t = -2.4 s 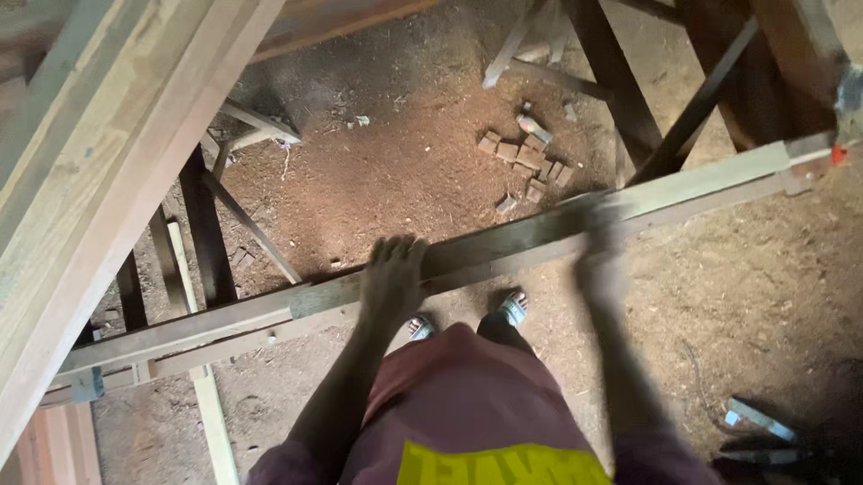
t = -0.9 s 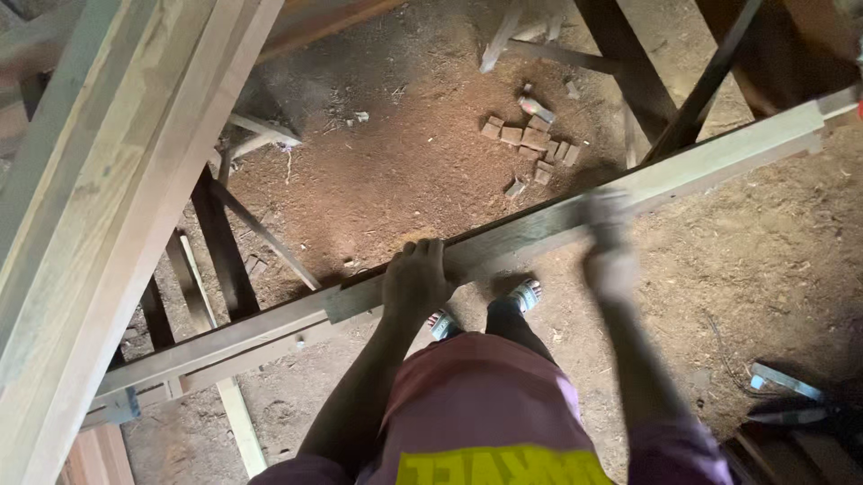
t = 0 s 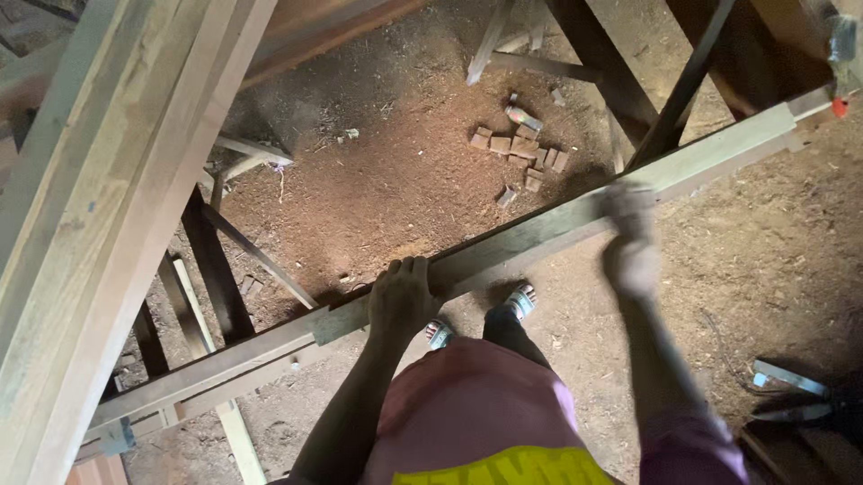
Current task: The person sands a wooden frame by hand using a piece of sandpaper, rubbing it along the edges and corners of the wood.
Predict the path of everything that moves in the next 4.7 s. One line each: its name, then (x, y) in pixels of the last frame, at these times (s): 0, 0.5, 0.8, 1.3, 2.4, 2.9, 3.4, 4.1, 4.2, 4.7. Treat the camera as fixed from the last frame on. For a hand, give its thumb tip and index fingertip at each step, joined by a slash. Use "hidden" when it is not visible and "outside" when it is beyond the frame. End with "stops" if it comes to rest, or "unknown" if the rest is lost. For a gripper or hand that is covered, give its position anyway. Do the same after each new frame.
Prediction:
piece of sandpaper: (623, 199) (625, 196) (513, 247) (570, 219) (576, 211) (499, 243) (466, 263) (621, 190) (548, 223) (541, 232)
left hand: (437, 292)/(421, 267) (435, 290)/(421, 268) (442, 286)/(422, 268) (443, 287)/(423, 264) (444, 287)/(425, 266) (451, 277)/(426, 261) (452, 286)/(426, 265) stops
right hand: (592, 233)/(593, 199) (597, 232)/(600, 196) (519, 267)/(511, 234) (543, 258)/(534, 225) (557, 251)/(551, 216) (517, 270)/(494, 238) (504, 285)/(470, 260) (604, 227)/(587, 191) (555, 251)/(533, 219) (552, 249)/(531, 222)

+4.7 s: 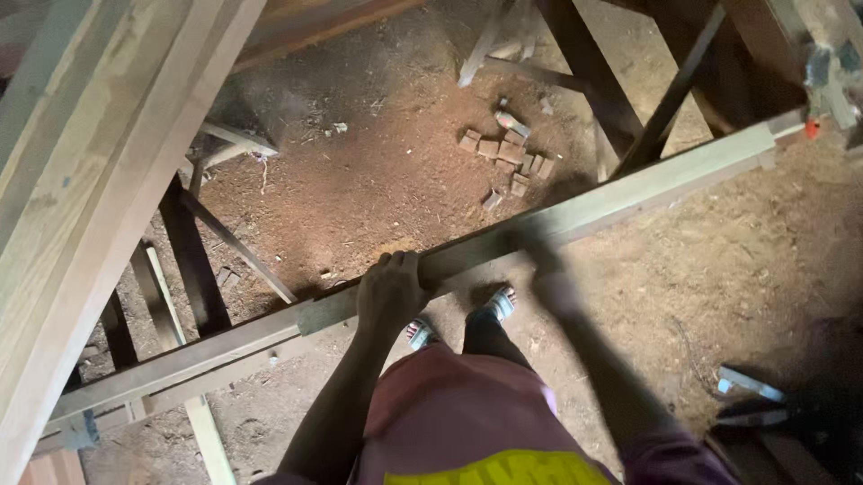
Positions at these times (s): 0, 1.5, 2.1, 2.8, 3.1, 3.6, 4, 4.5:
piece of sandpaper: (529, 232) (622, 200) (663, 179) (657, 177) (682, 165) (700, 162) (600, 176) (601, 166)
pale greenish wooden plank: (526, 232) (573, 221) (564, 221) (562, 220) (564, 219) (566, 212) (554, 221) (527, 209)
left hand: (440, 281)/(413, 261) (578, 247)/(589, 211) (597, 222)/(605, 188) (593, 223)/(595, 179) (594, 224)/(595, 178) (585, 226)/(590, 178) (607, 220)/(613, 181) (622, 184)/(621, 158)
right hand: (538, 249)/(520, 222) (644, 227)/(627, 204) (681, 203)/(669, 174) (667, 201)/(658, 169) (705, 190)/(695, 158) (701, 199)/(682, 162) (602, 205)/(586, 188) (614, 130)/(613, 138)

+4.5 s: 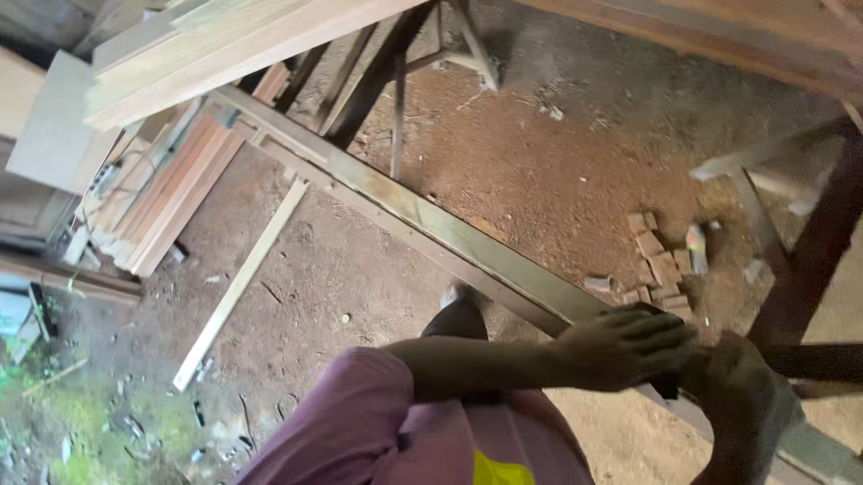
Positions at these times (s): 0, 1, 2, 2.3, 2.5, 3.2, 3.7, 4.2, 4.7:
piece of sandpaper: (654, 337) (419, 214) (466, 243) (452, 234) (382, 191) (385, 186) (355, 166) (421, 201) (337, 156)
pale greenish wooden plank: (566, 303) (568, 290) (555, 292) (551, 293) (562, 294) (559, 292) (567, 287) (536, 275) (535, 276)
left hand: (651, 373)/(681, 352) (447, 229)/(452, 194) (447, 254)/(466, 223) (437, 240)/(453, 208) (392, 211)/(398, 180) (392, 198)/(396, 172) (381, 186)/(383, 160) (389, 194)/(393, 170) (362, 172)/(359, 150)
right hand: (726, 333)/(723, 342) (594, 287)/(607, 295) (528, 307)/(572, 290) (522, 296)/(563, 290) (538, 300)/(574, 287) (529, 288)/(576, 267) (546, 292)/(580, 256) (524, 289)/(513, 238) (530, 265)/(521, 235)

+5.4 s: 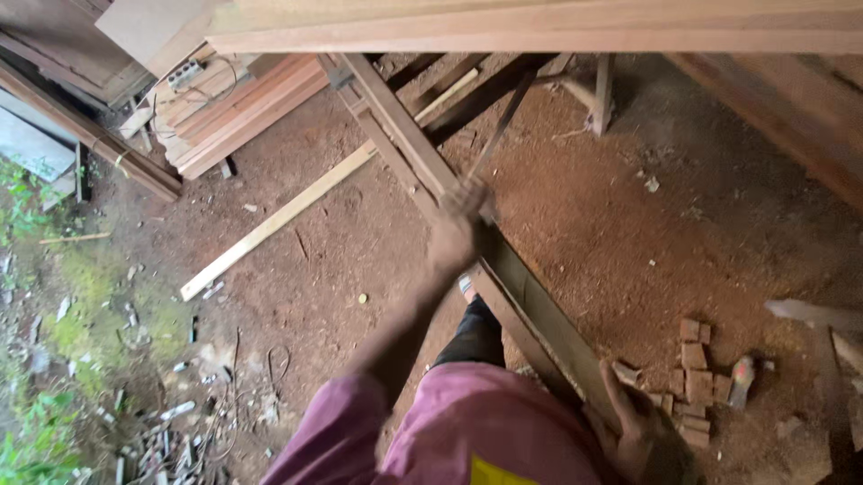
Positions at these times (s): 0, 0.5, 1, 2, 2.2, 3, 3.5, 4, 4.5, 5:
piece of sandpaper: (471, 206) (504, 260) (464, 210) (484, 233) (515, 278) (494, 240) (495, 254) (546, 341) (558, 377) (508, 288)
pale greenish wooden plank: (611, 411) (610, 413) (614, 412) (615, 412) (617, 414) (630, 440) (629, 450) (623, 445) (622, 446) (619, 438)
left hand: (482, 243)/(489, 215) (464, 210)/(476, 189) (489, 245)/(492, 205) (479, 241)/(509, 223) (511, 279)/(534, 261) (506, 231)/(523, 245) (510, 279)/(534, 251) (529, 334)/(567, 327) (533, 368)/(563, 364) (511, 304)/(531, 272)
right hand: (593, 394)/(609, 360) (587, 395)/(604, 363) (584, 408)/(607, 359) (547, 355)/(564, 308) (552, 354)/(566, 303) (547, 366)/(584, 323) (549, 390)/(610, 331) (605, 366)/(614, 345) (610, 372)/(616, 345) (582, 352)/(602, 343)

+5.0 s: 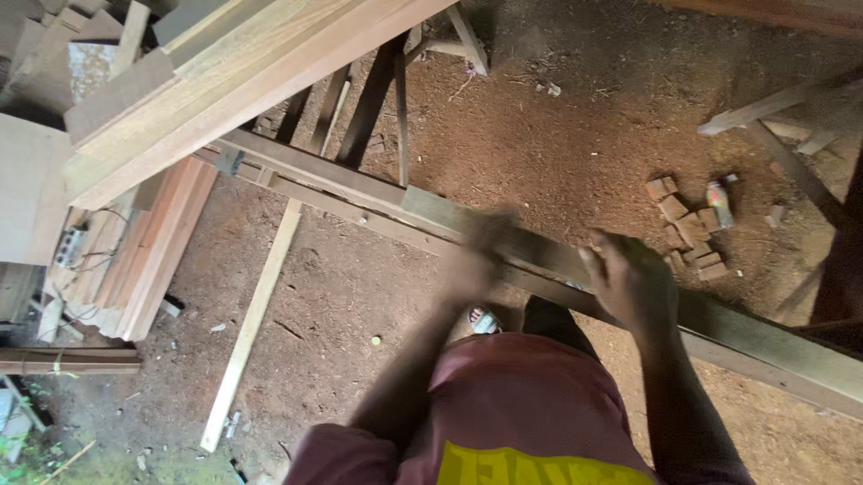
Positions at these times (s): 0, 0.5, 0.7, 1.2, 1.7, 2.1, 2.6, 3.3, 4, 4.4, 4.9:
piece of sandpaper: (491, 236) (598, 278) (579, 269) (554, 276) (590, 301) (817, 399) (790, 389) (584, 292) (715, 344) (724, 345) (686, 328)
pale greenish wooden plank: (658, 299) (654, 309) (654, 309) (658, 328) (658, 336) (673, 336) (671, 337) (652, 328) (651, 328) (654, 329) (662, 335)
left hand: (502, 247)/(501, 209) (600, 311)/(621, 265) (580, 280)/(601, 270) (508, 236)/(495, 241) (514, 237)/(498, 246) (516, 261)/(503, 248) (516, 299)/(515, 244) (548, 309)/(543, 265) (540, 311)/(544, 264) (537, 310)/(543, 265) (532, 295)/(530, 267)
right hand: (586, 248)/(596, 231) (655, 254)/(645, 217) (586, 258)/(595, 224) (522, 269)/(550, 229) (572, 289)/(608, 258) (797, 357)/outside (768, 367)/(834, 356) (572, 291)/(601, 264) (667, 324)/(720, 306) (664, 322)/(706, 307) (655, 313)/(687, 297)

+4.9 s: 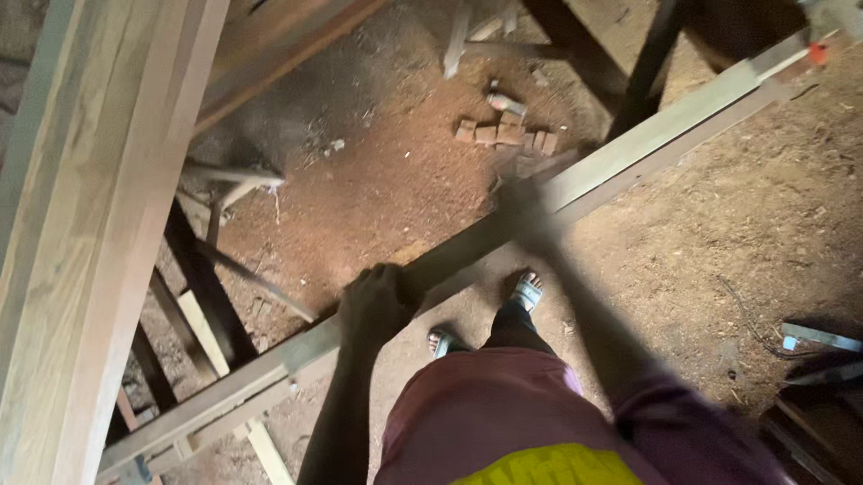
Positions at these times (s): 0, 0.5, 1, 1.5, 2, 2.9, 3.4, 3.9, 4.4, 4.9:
piece of sandpaper: (523, 202) (544, 191) (545, 201) (597, 175) (667, 122) (556, 188) (583, 163) (611, 145) (586, 163) (549, 194)
left hand: (423, 289)/(401, 273) (483, 274)/(447, 213) (506, 250)/(470, 228) (500, 258)/(468, 230) (495, 252)/(467, 224) (487, 241)/(453, 230) (511, 235)/(476, 209) (519, 242)/(478, 216) (510, 247)/(477, 216) (510, 247)/(478, 216)
right hand: (499, 213)/(503, 184) (525, 196)/(526, 170) (543, 201)/(542, 180) (575, 183)/(579, 165) (617, 134)/(629, 122) (516, 215)/(507, 167) (540, 170)/(543, 138) (571, 157)/(578, 128) (550, 172)/(555, 144) (533, 197)/(532, 168)

